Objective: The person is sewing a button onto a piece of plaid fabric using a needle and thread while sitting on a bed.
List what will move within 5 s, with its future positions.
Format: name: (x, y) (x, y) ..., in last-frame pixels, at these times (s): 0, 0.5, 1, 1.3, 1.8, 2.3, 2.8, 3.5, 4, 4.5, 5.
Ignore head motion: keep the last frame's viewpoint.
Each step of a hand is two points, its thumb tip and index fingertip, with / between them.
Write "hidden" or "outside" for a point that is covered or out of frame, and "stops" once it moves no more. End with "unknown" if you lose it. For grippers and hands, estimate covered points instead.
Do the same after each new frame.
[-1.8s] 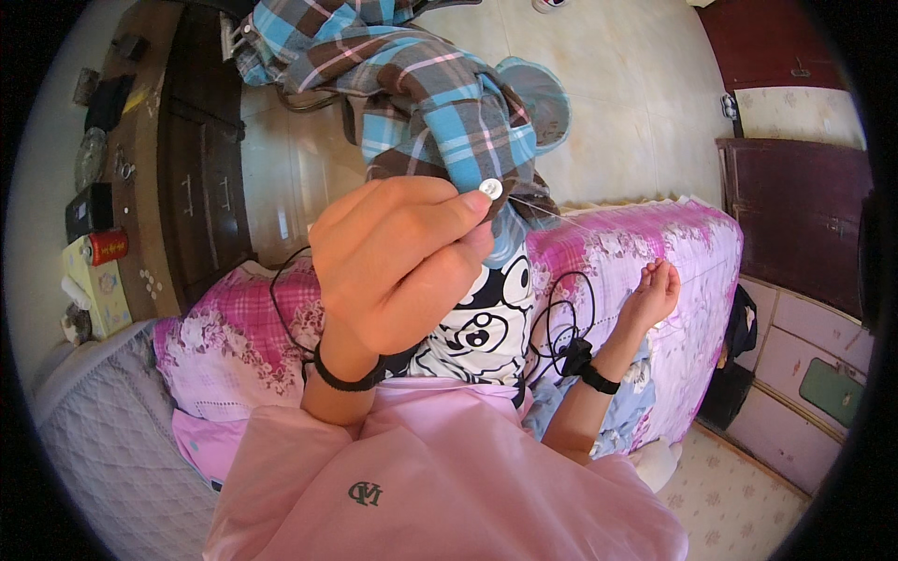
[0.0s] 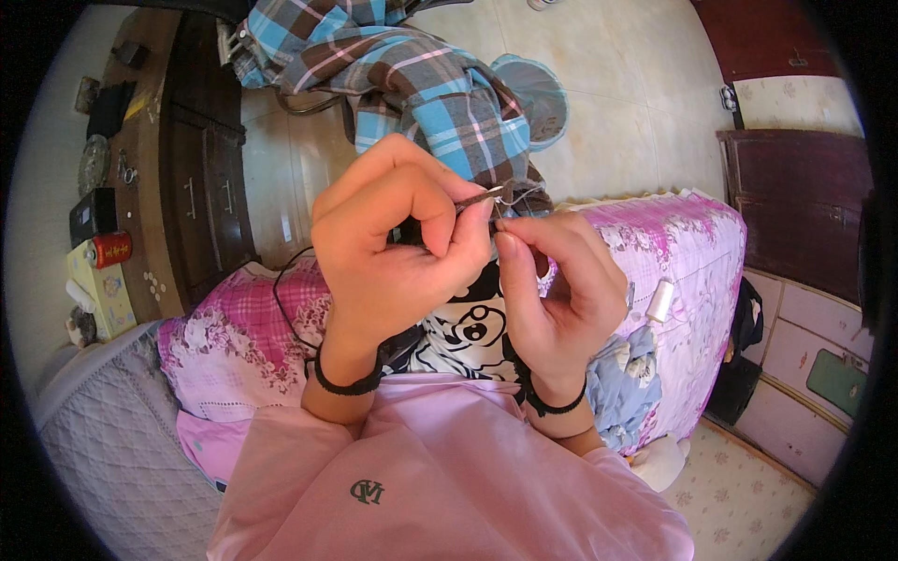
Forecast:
blue and brown plaid shirt: (414, 87) (415, 86) (413, 88) (415, 89) (420, 90) (423, 90) (417, 89) (412, 88) (410, 90) (454, 103) (469, 108)
small white button: (494, 189) (495, 190) (505, 207) (513, 217) (520, 225) (540, 249) (526, 250) (507, 242) (503, 251) (534, 299) (529, 300)
sewing needle with white thread: (498, 213) (499, 213) (505, 233) (515, 237) (523, 242) (546, 235) (680, 196) (696, 245) (690, 252) (622, 255) (550, 285)
left hand: (476, 203)/(435, 234) (480, 207)/(438, 238) (480, 216)/(441, 260) (503, 243)/(444, 269) (499, 242)/(455, 263) (516, 258)/(485, 267) (498, 247)/(463, 266) (483, 240)/(428, 259) (472, 248)/(417, 267) (505, 283)/(458, 313) (516, 298)/(447, 316)
right hand: (503, 235)/(509, 223) (502, 232)/(511, 222) (505, 236)/(511, 227) (508, 235)/(518, 230) (521, 242)/(537, 234) (548, 226)/(551, 218) (701, 207)/(688, 203) (700, 249)/(701, 241) (691, 256)/(694, 250) (605, 254)/(628, 232) (559, 273)/(575, 241)

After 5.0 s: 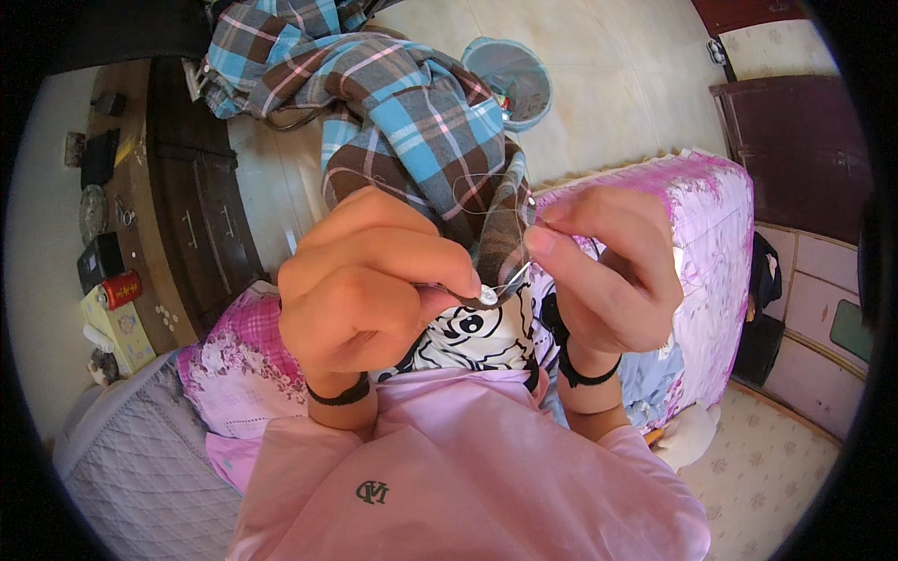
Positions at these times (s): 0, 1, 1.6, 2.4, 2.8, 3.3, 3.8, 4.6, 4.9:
blue and brown plaid shirt: (393, 109) (387, 108) (364, 107) (358, 104) (365, 104) (370, 103) (377, 103) (371, 97) (373, 96)
small white button: (487, 296) (493, 277) (479, 249) (493, 251) (500, 253) (497, 262) (481, 235) (460, 200) (442, 194)
sewing needle with white thread: (516, 275) (503, 257) (503, 230) (489, 275) (493, 273) (473, 295) (482, 294) (660, 274) (672, 261)
left hand: (474, 295)/(403, 322) (476, 273)/(414, 293) (467, 253)/(424, 270) (470, 245)/(426, 261) (478, 249)/(430, 268) (468, 266)/(421, 274) (477, 276)/(464, 268) (441, 215)/(443, 202) (426, 225)/(423, 209)
right hand: (529, 261)/(533, 227) (514, 257)/(511, 221) (511, 212)/(508, 191) (492, 240)/(493, 223) (489, 275)/(493, 267) (487, 280)/(494, 270) (475, 288)/(487, 298) (723, 253)/(715, 256) (717, 248)/(713, 247)

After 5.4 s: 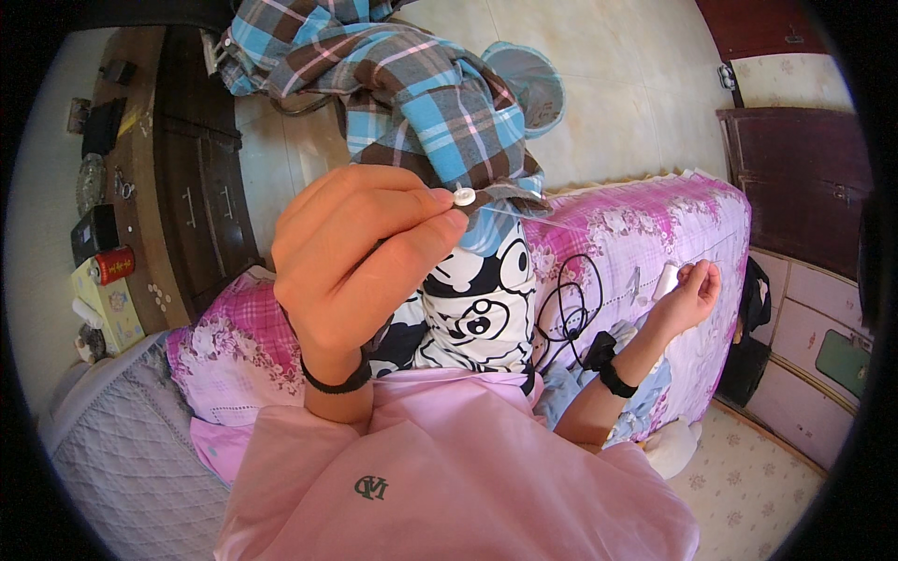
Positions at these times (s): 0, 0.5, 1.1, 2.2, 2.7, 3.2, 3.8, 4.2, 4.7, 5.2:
small white button: (463, 196) (484, 219) (511, 216) (500, 226) (501, 237) (500, 239) (497, 243) (500, 256) (519, 262) (528, 269)
sewing needle with white thread: (685, 269) (682, 237) (510, 242) (501, 247) (501, 256) (498, 258) (494, 259) (498, 268) (527, 251) (544, 253)
left hand: (448, 232)/(447, 214) (465, 251)/(467, 239) (471, 225)/(481, 213) (474, 266)/(486, 233) (473, 267)/(484, 242) (462, 251)/(477, 241) (466, 254)/(466, 244) (481, 294)/(477, 265) (489, 294)/(496, 263) (493, 268)/(512, 264)
right hand: (702, 263)/(702, 264) (676, 244)/(678, 238) (515, 272)/(524, 250) (494, 255)/(503, 245) (489, 264)/(500, 255) (490, 266)/(499, 255) (490, 267)/(499, 255) (491, 272)/(506, 265) (524, 262)/(538, 246) (562, 233)/(558, 224)

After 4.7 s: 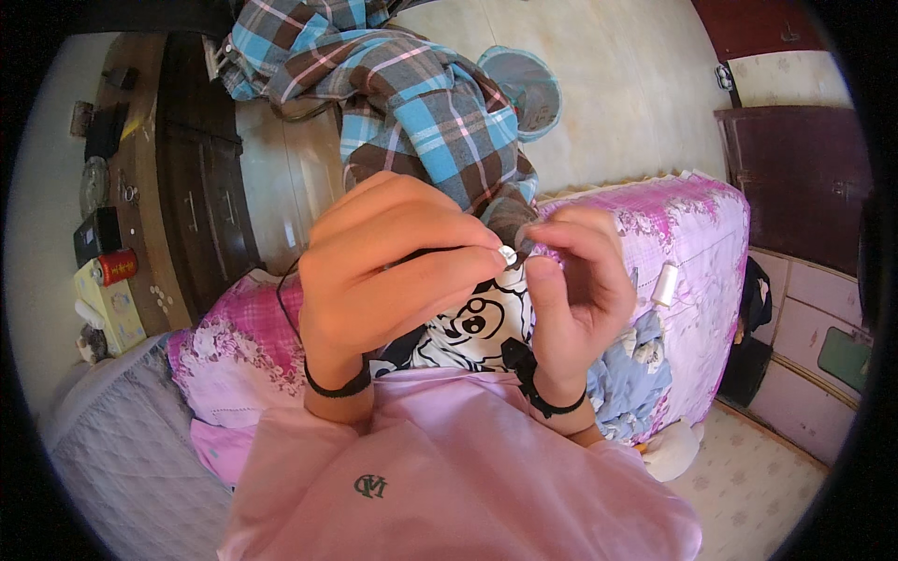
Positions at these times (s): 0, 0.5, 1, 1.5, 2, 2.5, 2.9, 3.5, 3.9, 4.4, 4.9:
blue and brown plaid shirt: (407, 98) (412, 103) (383, 98) (389, 99) (405, 103) (424, 106) (418, 107) (391, 106) stops
small white button: (507, 255) (518, 264) (513, 259) (507, 255) (501, 250) (507, 282) (504, 276) (510, 257) (508, 252) stops
sewing needle with white thread: (515, 244) (534, 248) (668, 204) (668, 227) (657, 194) (572, 224) (523, 261) (512, 246) (510, 245) (507, 257) (504, 256)
left hand: (479, 287)/(484, 256) (484, 264)/(501, 258) (448, 237)/(452, 222) (441, 233)/(448, 221) (464, 249)/(483, 241) (476, 309)/(486, 280) (464, 284)/(482, 271) (467, 266)/(484, 246) (466, 258)/(480, 240) stops
right hand: (514, 257)/(527, 241) (551, 228)/(547, 220) (673, 214)/(676, 203) (673, 230)/(673, 225) (660, 200)/(663, 195) (553, 251)/(562, 231) (537, 249)/(539, 232) (518, 252)/(518, 236) (524, 247)/(518, 232) (518, 256)/(513, 239) (509, 260)/(507, 238)

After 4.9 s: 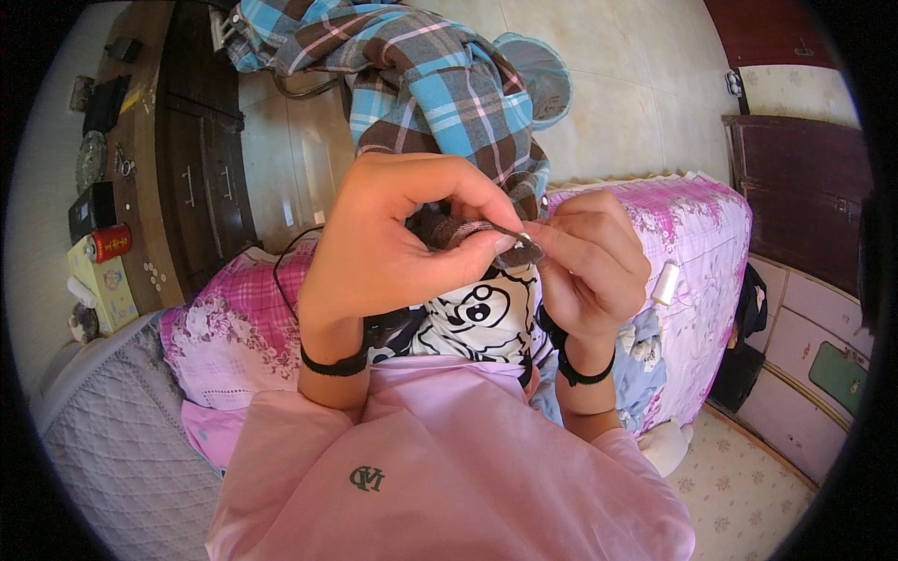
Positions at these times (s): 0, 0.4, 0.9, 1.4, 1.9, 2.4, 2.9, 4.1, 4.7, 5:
blue and brown plaid shirt: (418, 74) (417, 75) (418, 74) (419, 74) (427, 73) (429, 68) (431, 66) (425, 61) (448, 60) (458, 63)
small white button: (525, 236) (525, 237) (530, 247) (536, 238) (541, 229) (533, 220) (526, 211) (519, 191) (505, 176) (491, 164)
sewing needle with white thread: (521, 243) (521, 244) (528, 252) (537, 235) (576, 248) (529, 242) (527, 224) (522, 175) (506, 159) (498, 152)
left hand: (482, 241)/(497, 224) (486, 243)/(495, 225) (497, 256)/(498, 232) (497, 253)/(487, 225) (502, 234)/(490, 230) (506, 225)/(484, 226) (501, 216)/(477, 216) (496, 206)/(446, 240) (477, 202)/(450, 219) (471, 178)/(435, 196)
right hand: (524, 248)/(526, 224) (521, 249)/(525, 227) (527, 246)/(531, 228) (532, 230)/(543, 217) (528, 257)/(553, 242) (538, 258)/(553, 262) (530, 219)/(557, 197) (595, 408)/(590, 418) (588, 246)/(605, 227) (471, 228)/(499, 180)

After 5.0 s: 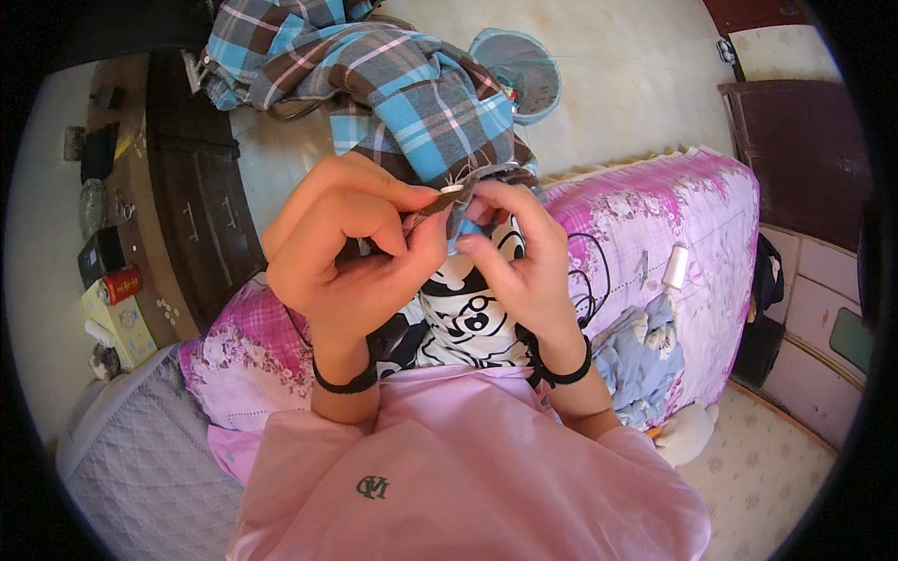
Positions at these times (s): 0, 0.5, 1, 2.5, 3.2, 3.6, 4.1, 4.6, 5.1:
blue and brown plaid shirt: (401, 88) (390, 89) (379, 96) (396, 103) (404, 106) (406, 111) (403, 118) stops
small white button: (450, 188) (455, 214) (504, 246) (502, 287) (527, 295) (525, 297) (525, 291) (521, 291) (518, 281)
sewing needle with white thread: (456, 174) (489, 230) (508, 217) (491, 229) (527, 265) (525, 263) (516, 251) (511, 253) (496, 241)
left hand: (433, 203)/(395, 231) (443, 232)/(402, 262) (473, 296)/(435, 304) (474, 324)/(424, 337) (510, 302)/(492, 265) (493, 259)/(494, 248) (472, 243)/(473, 215) (487, 256)/(474, 206) (404, 207)/(381, 191)
right hand: (453, 244)/(474, 193) (493, 244)/(503, 241) (520, 261)/(533, 237) (519, 243)/(500, 176) (528, 287)/(524, 285) (526, 286)/(524, 282) (528, 280)/(522, 276) (523, 278)/(518, 275) (517, 267)/(512, 262)

